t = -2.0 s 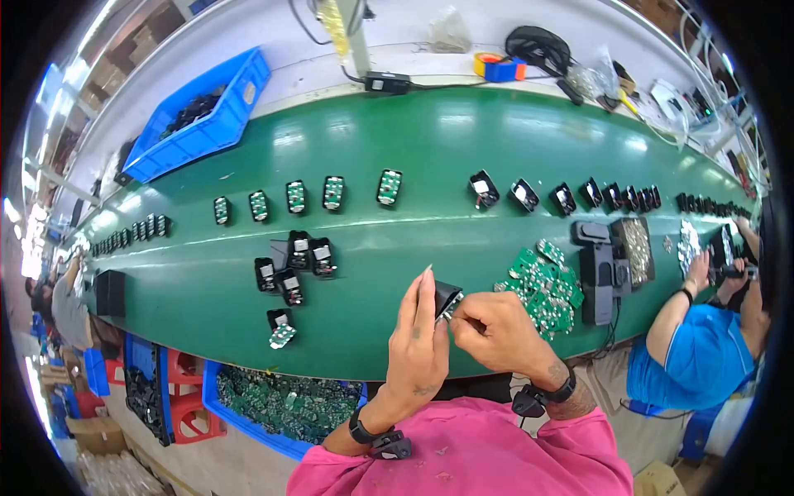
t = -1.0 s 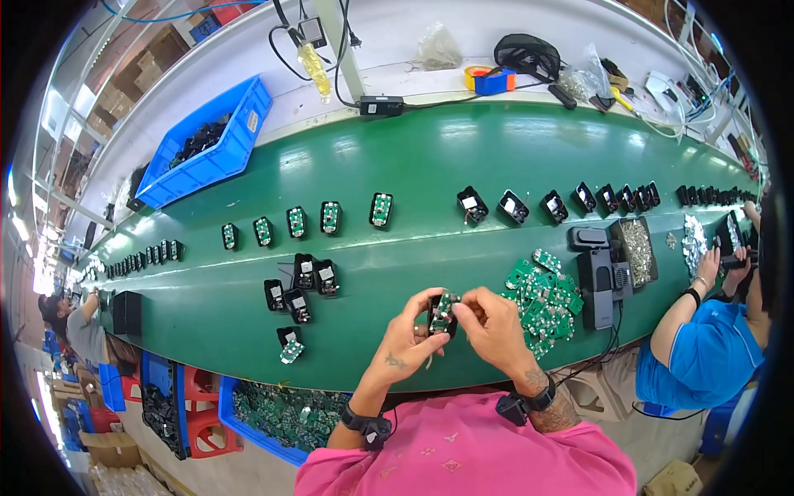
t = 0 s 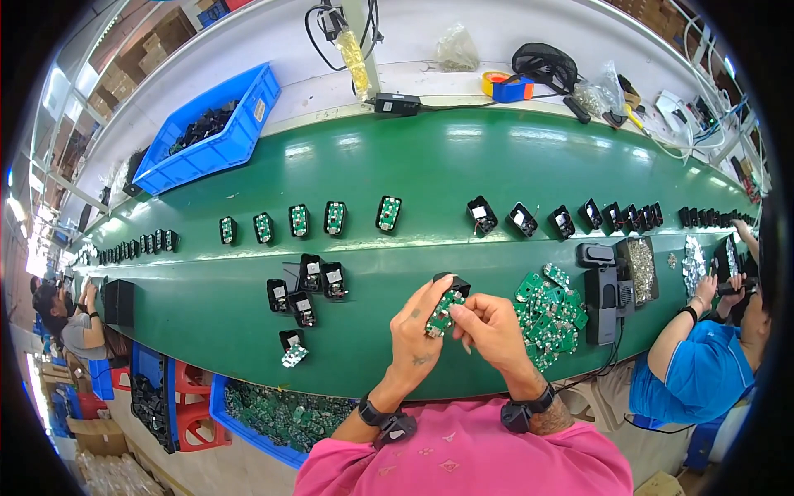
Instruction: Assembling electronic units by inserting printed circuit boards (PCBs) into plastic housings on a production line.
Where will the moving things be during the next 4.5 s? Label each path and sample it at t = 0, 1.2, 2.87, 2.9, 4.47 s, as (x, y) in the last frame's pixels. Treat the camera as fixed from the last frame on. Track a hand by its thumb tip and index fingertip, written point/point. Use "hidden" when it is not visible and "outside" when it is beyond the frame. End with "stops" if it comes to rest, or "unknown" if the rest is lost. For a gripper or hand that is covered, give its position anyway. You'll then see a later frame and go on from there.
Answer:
black plastic housing: (450, 291) (446, 302) (402, 209) stops
green circuit board: (443, 312) (446, 300) (402, 208) stops
black plastic housing: (481, 215) (481, 215) (473, 216) (475, 215) (464, 328)
green circuit board: (556, 274) (556, 274) (553, 265) (554, 262) (485, 310)
left hand: (441, 310)/(448, 277) (439, 300)/(436, 279) (477, 232)/(457, 194) (480, 231)/(460, 193) (470, 331)/(471, 324)
right hand: (453, 310)/(453, 323) (457, 294)/(455, 271) (552, 280)/(559, 266) (551, 279)/(559, 267) (495, 312)/(480, 304)

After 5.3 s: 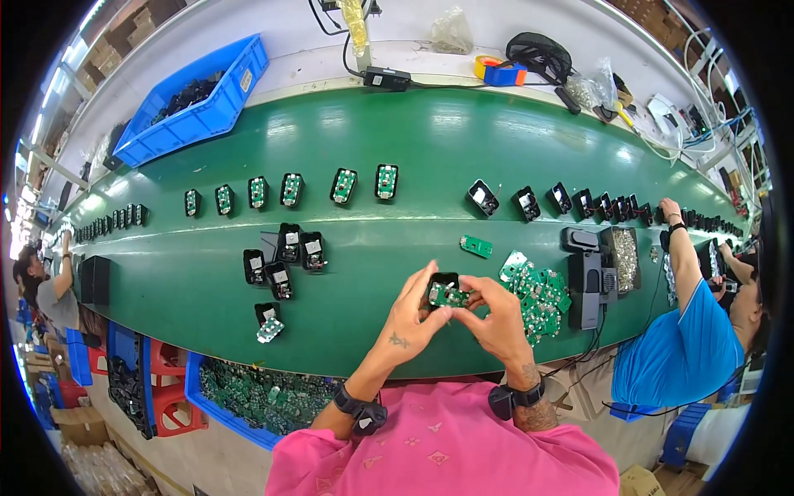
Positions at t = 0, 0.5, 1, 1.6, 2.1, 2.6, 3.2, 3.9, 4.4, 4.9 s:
black plastic housing: (443, 289) (454, 306) (449, 313) (432, 272) (430, 274) (420, 277) (424, 276) (408, 282) (417, 277) (415, 276)
green circuit board: (449, 296) (449, 302) (442, 306) (431, 289) (430, 293) (424, 293) (426, 288) (426, 296) (415, 303) (412, 280)
left hand: (441, 305)/(435, 262) (448, 308)/(446, 273) (452, 312)/(452, 281) (424, 295)/(420, 255) (420, 300)/(424, 262) (415, 299)/(418, 267) (416, 296)/(408, 261) (407, 306)/(401, 262) (402, 294)/(402, 263) (405, 291)/(404, 259)
right hand: (454, 313)/(462, 280) (447, 306)/(445, 294) (443, 310)/(442, 301) (439, 304)/(443, 302) (437, 304)/(443, 305) (430, 299)/(436, 301) (428, 301)/(434, 300) (435, 288)/(431, 285) (418, 309)/(421, 314) (423, 288)/(434, 293)

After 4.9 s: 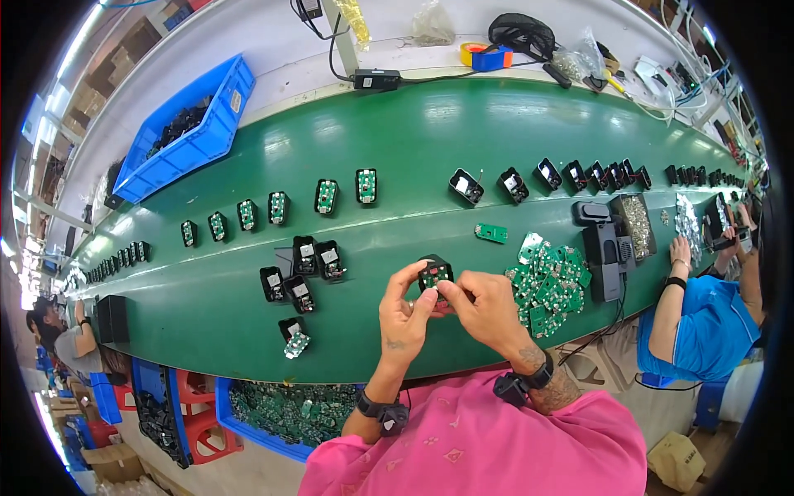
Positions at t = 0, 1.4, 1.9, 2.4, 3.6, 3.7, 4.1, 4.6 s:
black plastic housing: (435, 274) (450, 245) (408, 183) stops
green circuit board: (433, 279) (450, 245) (408, 182) stops
black plastic housing: (465, 187) (465, 187) (465, 187) (500, 237) (492, 262) (496, 261) (498, 266) (498, 246)
green circuit board: (491, 232) (491, 232) (486, 231) (522, 237) (481, 264) (482, 264) stops
left hand: (428, 291)/(421, 259) (439, 237)/(435, 226) (462, 202)/(423, 166) (501, 259)/(500, 241) (486, 275)/(476, 238) (488, 274)/(481, 240) (494, 275)/(487, 246) (485, 271)/(483, 239)
right hand: (445, 285)/(458, 289) (456, 246)/(455, 225) (499, 248)/(500, 235) (533, 237)/(526, 239) (499, 264)/(499, 256) (496, 267)/(496, 257) (494, 270)/(493, 262) (497, 275)/(500, 272)

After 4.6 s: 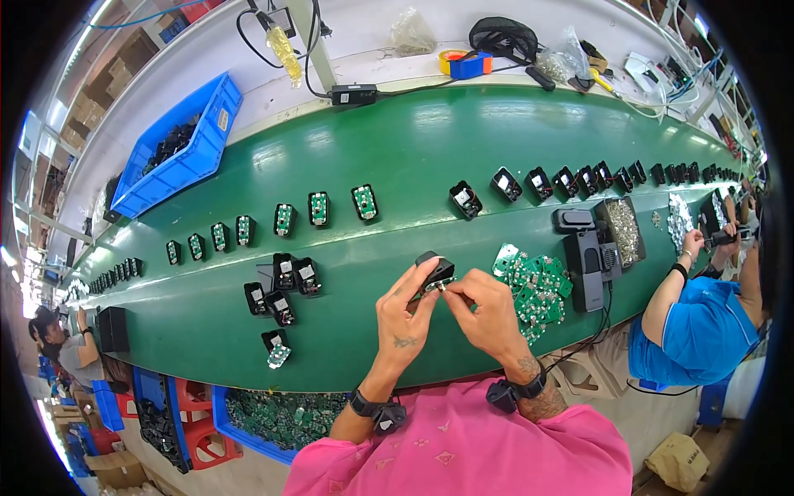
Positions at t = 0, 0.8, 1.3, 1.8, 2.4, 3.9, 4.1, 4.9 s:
black plastic housing: (434, 269) (435, 270) (441, 270) (450, 275) (454, 272) (467, 261) (466, 261) (476, 267)
green circuit board: (438, 284) (438, 283) (442, 288) (449, 293) (454, 288) (468, 274) (468, 271) (475, 269)
left hand: (435, 291)/(431, 259) (440, 290)/(427, 255) (440, 296)/(440, 258) (446, 299)/(452, 262) (454, 296)/(456, 259) (454, 278)/(460, 242) (457, 279)/(456, 240) (468, 267)/(465, 247)
right hand: (447, 295)/(450, 292) (454, 290)/(455, 289) (457, 297)/(459, 295) (464, 302)/(467, 301) (466, 295)/(472, 295) (478, 278)/(483, 288) (479, 272)/(486, 281) (483, 269)/(477, 237)

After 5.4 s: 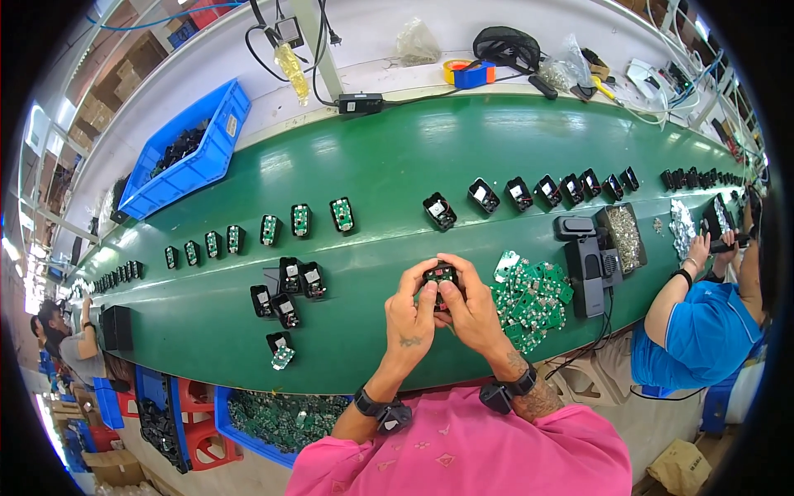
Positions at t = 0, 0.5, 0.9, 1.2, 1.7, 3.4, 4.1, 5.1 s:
black plastic housing: (442, 283) (430, 271) (387, 202) stops
green circuit board: (440, 285) (430, 272) (386, 199) stops
black plastic housing: (439, 211) (439, 211) (439, 211) (440, 210) (475, 261) (446, 302) (459, 314) (460, 307)
green circuit board: hidden hidden (506, 259) (504, 254) (493, 265) (482, 271) (469, 293) (463, 305)
left hand: (430, 283)/(431, 261) (417, 264)/(417, 247) (392, 199)/(370, 175) (453, 229)/(425, 193) (476, 284)/(471, 236) (456, 300)/(453, 300) (457, 300)/(463, 292) (464, 319)/(462, 274)
right hand: (444, 283)/(441, 256) (438, 279)/(439, 253) (503, 270)/(513, 250) (507, 254)/(514, 246) (482, 262)/(486, 263) (499, 271)/(491, 262) (487, 299)/(482, 292) (475, 309)/(482, 288)

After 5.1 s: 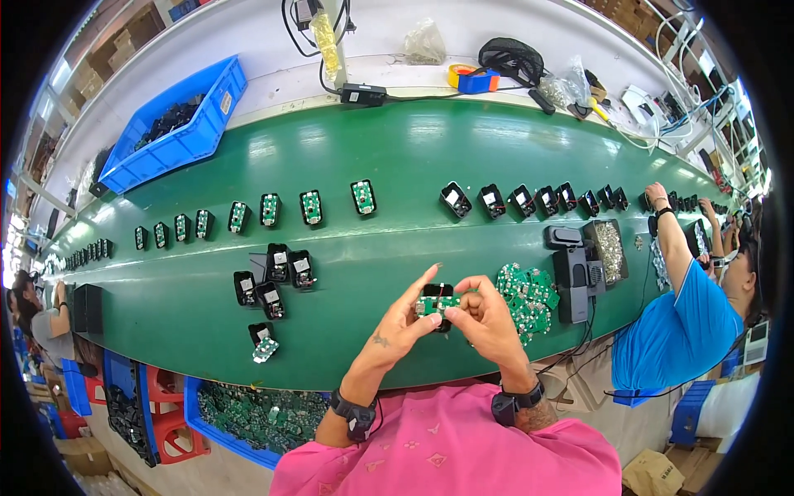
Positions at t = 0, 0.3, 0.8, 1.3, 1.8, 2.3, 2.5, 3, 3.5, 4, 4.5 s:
black plastic housing: (437, 305) (439, 307) (427, 289) (426, 289) (424, 294) (413, 285) (403, 291) (377, 303) (380, 282) (372, 288) (379, 291)
green circuit board: (438, 305) (433, 307) (430, 294) (428, 303) (430, 308) (417, 293) (406, 292) (389, 293) (387, 300) (375, 292) (379, 290)
left hand: (439, 319)/(439, 273) (442, 315)/(441, 281) (438, 304)/(429, 269) (428, 309)/(433, 273) (426, 317)/(439, 281) (413, 301)/(412, 265) (406, 310)/(400, 271) (389, 318)/(376, 278) (376, 299)/(372, 266) (370, 299)/(365, 268) (370, 293)/(372, 270)
right hand: (450, 310)/(458, 289) (447, 304)/(446, 282) (448, 300)/(451, 295) (441, 311)/(446, 309) (441, 316)/(446, 313) (430, 300)/(436, 298) (422, 293)/(424, 296) (396, 292)/(400, 305) (390, 298)/(401, 308) (385, 288)/(402, 300) (383, 292)/(378, 263)

